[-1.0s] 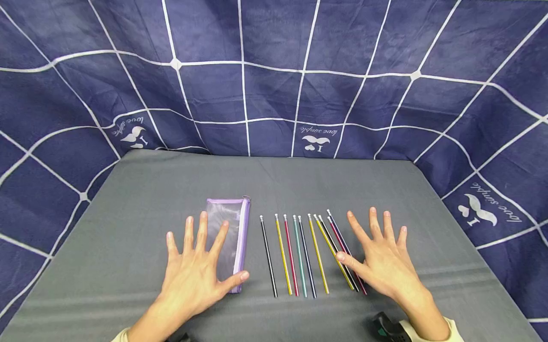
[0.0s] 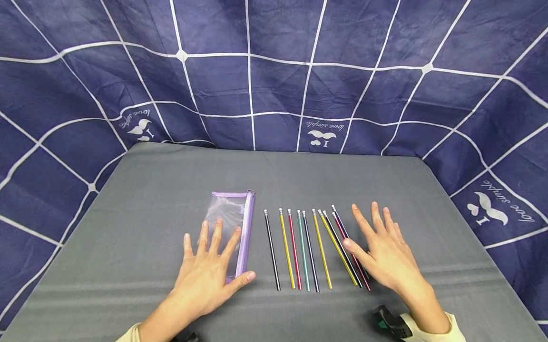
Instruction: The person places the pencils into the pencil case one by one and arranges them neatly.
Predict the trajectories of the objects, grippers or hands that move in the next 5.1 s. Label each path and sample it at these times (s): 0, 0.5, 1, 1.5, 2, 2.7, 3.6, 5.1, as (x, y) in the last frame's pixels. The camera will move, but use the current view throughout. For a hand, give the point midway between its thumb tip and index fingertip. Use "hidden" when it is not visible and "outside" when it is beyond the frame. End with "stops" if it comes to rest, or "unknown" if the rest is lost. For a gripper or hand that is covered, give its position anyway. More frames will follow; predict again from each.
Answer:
left hand: (242, 253) (255, 272) (256, 274) (250, 268) (239, 259) (233, 255) stops
right hand: (347, 225) (349, 231) (347, 233) (348, 231) (354, 229) (352, 241) (350, 244) (354, 245)

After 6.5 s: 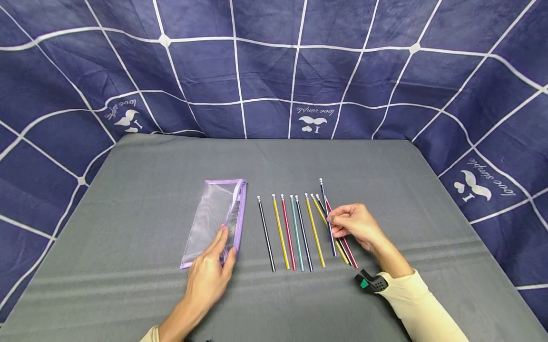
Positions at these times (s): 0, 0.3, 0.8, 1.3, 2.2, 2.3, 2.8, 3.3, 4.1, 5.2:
dark blue pencil: (328, 218) (315, 218) (291, 227) (283, 229) (265, 227) (264, 227) (257, 222) (249, 223) (238, 220) (195, 222)
right hand: (327, 224) (314, 225) (292, 233) (282, 237) (261, 233) (261, 233) (253, 229) (244, 228) (231, 225) (227, 223)

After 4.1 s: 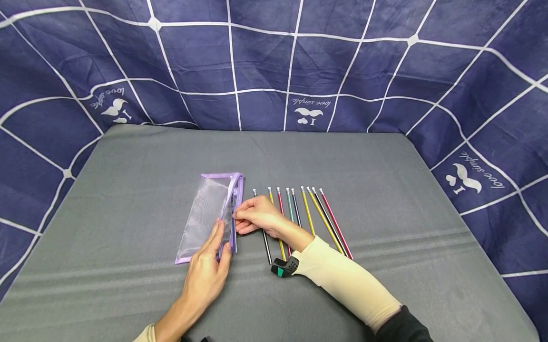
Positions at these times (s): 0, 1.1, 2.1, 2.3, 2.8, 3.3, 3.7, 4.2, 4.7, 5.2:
dark blue pencil: (235, 215) (191, 217) stops
right hand: (228, 219) (223, 218) (242, 215) (249, 214) (267, 210) (288, 204) (303, 199) (315, 198) (324, 200) (329, 203)

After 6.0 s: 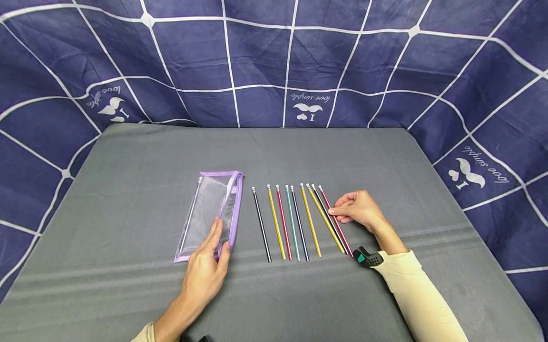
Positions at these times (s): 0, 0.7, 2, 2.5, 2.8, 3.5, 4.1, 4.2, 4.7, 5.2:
red pencil: (336, 220) (338, 223) (341, 221) (333, 219) (326, 220) (308, 220) (294, 221) (290, 221) (277, 223) (264, 222)
right hand: (331, 212) (332, 215) (337, 210) (329, 208) (322, 208) (304, 208) (291, 209) (288, 210) (273, 211) (260, 211)

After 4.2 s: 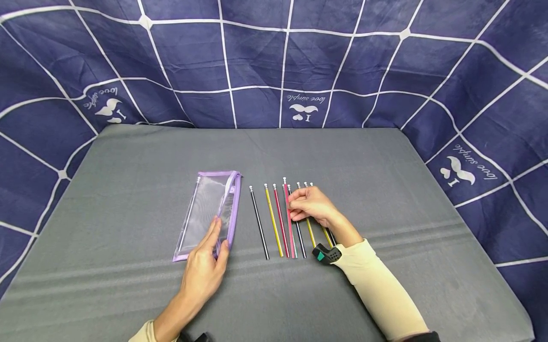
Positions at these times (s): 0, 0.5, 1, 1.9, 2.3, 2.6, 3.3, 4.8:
red pencil: (288, 217) (275, 219) (263, 219) (246, 206) (241, 206) (236, 207) (225, 208) (218, 212)
right hand: (285, 208) (271, 209) (258, 209) (245, 197) (239, 197) (233, 201) (220, 208) (243, 203)

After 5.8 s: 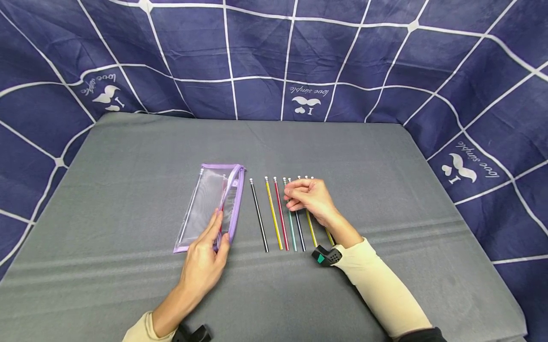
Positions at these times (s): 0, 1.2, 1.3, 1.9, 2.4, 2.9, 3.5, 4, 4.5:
right hand: (283, 192) (315, 191) (316, 192) (318, 201) (318, 202) (320, 203) (323, 204) (328, 200) (324, 197)

